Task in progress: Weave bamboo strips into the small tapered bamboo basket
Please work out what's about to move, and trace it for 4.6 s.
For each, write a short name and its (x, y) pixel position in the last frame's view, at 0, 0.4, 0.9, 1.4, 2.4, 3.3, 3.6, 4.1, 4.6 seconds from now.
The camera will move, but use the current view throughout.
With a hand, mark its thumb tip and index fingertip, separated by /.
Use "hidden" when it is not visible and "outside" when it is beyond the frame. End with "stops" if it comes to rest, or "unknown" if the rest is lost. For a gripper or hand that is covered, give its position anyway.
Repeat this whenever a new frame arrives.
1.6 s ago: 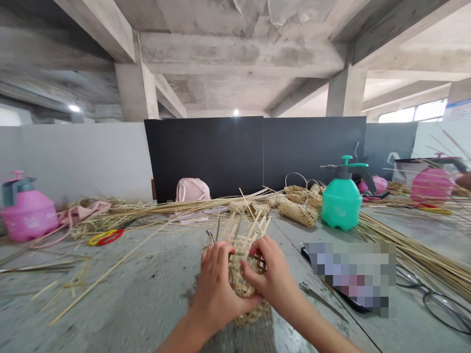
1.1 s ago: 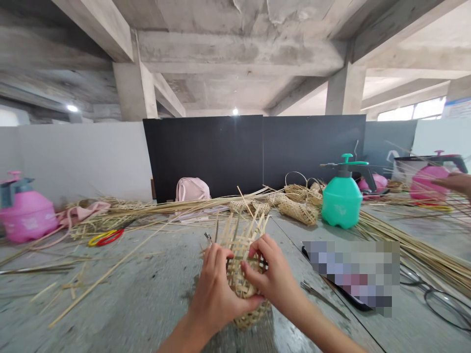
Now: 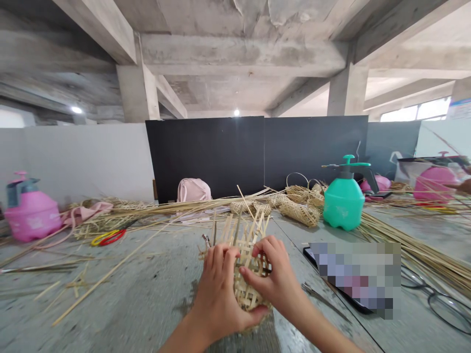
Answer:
left hand: (257, 303)/(244, 259) (257, 304)/(246, 263) (242, 296)/(232, 259) (249, 305)/(236, 265) (261, 317)/(251, 271) (268, 319)/(252, 277) (269, 325)/(251, 282) (269, 320)/(245, 268) (271, 319)/(244, 261)
right hand: (246, 264)/(254, 262) (244, 266)/(253, 265) (256, 271)/(264, 265) (255, 274)/(261, 263) (249, 271)/(251, 264) (255, 280)/(256, 269) (255, 285)/(254, 258) (246, 264)/(244, 259) (248, 267)/(239, 258)

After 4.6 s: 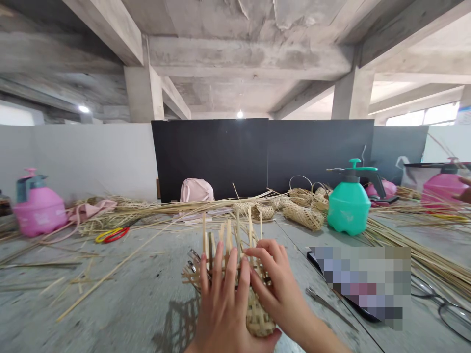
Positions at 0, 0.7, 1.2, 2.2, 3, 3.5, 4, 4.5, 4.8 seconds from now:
small tapered woven bamboo basket: (249, 293) (250, 296) (246, 292) (259, 300) (259, 296) (255, 294) (257, 299) stops
left hand: (276, 322)/(250, 261) (273, 321)/(254, 277) (261, 324)/(240, 263) unknown
right hand: (253, 268)/(244, 259) (255, 267)/(250, 266) (260, 267)/(264, 262) (279, 250)/(280, 237) (223, 237)/(226, 237) (208, 238)/(216, 232) (208, 251)/(215, 250) (202, 252)/(209, 246) (204, 260)/(213, 250)

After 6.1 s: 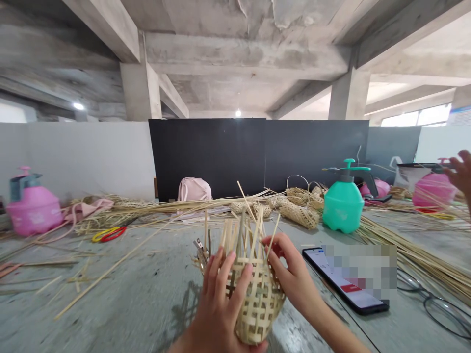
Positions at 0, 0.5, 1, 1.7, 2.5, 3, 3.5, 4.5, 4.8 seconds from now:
left hand: (263, 337)/(251, 269) (269, 342)/(258, 275) (235, 265)/(215, 219) (242, 275)/(251, 270) (241, 270)/(249, 253) (238, 269)/(243, 252) (236, 271)/(238, 254) (241, 273)/(245, 257) (243, 269)/(239, 266)
right hand: (268, 250)/(261, 248) (266, 257)/(275, 268) (264, 250)/(274, 262) (262, 257)/(272, 231) (272, 247)/(279, 221) (261, 249)/(262, 255) (266, 249)/(265, 257) (262, 251)/(265, 262) (266, 250)/(267, 262)

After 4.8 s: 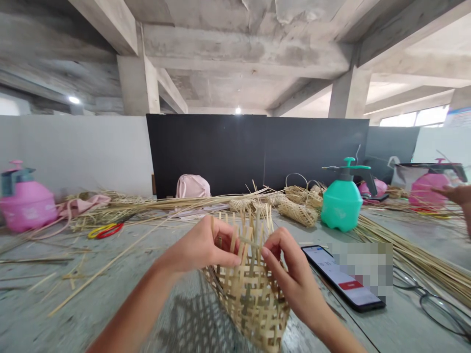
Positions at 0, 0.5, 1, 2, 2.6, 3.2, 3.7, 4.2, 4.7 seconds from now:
small tapered woven bamboo basket: (249, 296) (247, 295) (248, 296) (252, 293) (238, 283) (242, 279) (238, 281) (234, 283) (235, 286)
left hand: (242, 267)/(238, 264) (244, 266)/(246, 252) (242, 269)/(242, 257) (247, 254)/(234, 242) (238, 243)/(219, 241) (233, 244)/(221, 230) (222, 251)/(217, 250) (213, 255)/(208, 257) (210, 256)/(207, 258)
right hand: (265, 248)/(266, 260) (268, 247)/(267, 258) (267, 247)/(267, 258) (264, 247)/(271, 260) (245, 267)/(250, 250) (264, 249)/(265, 236) (259, 252)/(262, 243) (259, 264)/(262, 237) (259, 254)/(263, 230)

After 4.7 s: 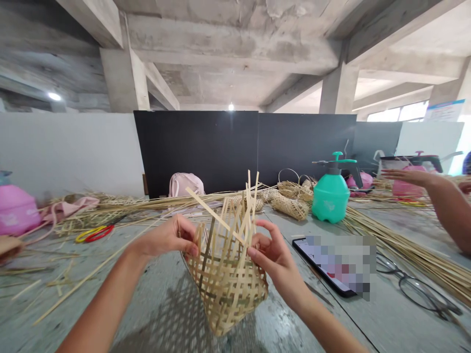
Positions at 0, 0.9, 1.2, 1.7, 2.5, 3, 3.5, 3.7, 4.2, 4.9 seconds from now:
left hand: (201, 254)/(198, 256) (190, 258)/(188, 260) (188, 257)/(186, 259) (185, 261)/(184, 261) (183, 258)/(181, 259) (185, 253)/(182, 256) (188, 251)/(185, 254) (188, 251)/(187, 254) (188, 249)/(187, 251) (194, 249)/(192, 252)
right hand: (249, 249)/(254, 226) (259, 270)/(255, 235) (259, 270)/(259, 244) (270, 259)/(259, 255) (257, 275)/(246, 273) (249, 285)/(246, 272) (252, 286)/(251, 276) (253, 285)/(253, 277) (257, 276)/(248, 268) (255, 274)/(257, 273)

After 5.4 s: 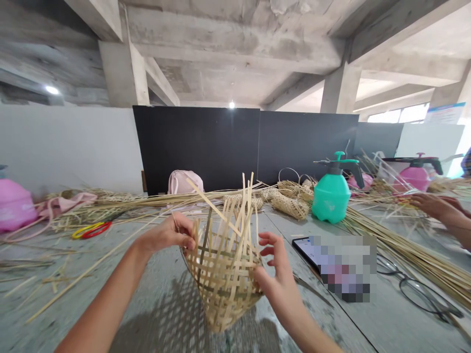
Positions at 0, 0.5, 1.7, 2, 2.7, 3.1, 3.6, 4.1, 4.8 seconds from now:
small tapered woven bamboo basket: (223, 279) (221, 278) (231, 288) (229, 285) (227, 280) (234, 286) (235, 285) (227, 304) (229, 305)
left hand: (196, 247)/(193, 250) (194, 246)/(192, 247) (196, 258)/(194, 257) (192, 252)/(190, 254) (199, 246)/(198, 247) (204, 248)/(203, 249) (208, 245)/(206, 249) (203, 250)/(201, 253) (208, 244)/(206, 247)
right hand: (259, 268)/(259, 240) (252, 284)/(241, 248) (255, 254)/(265, 270) (259, 253)/(266, 267) (255, 299)/(247, 294) (267, 287)/(266, 291) (259, 274)/(275, 287) (263, 313)/(256, 308) (256, 312)/(261, 311)

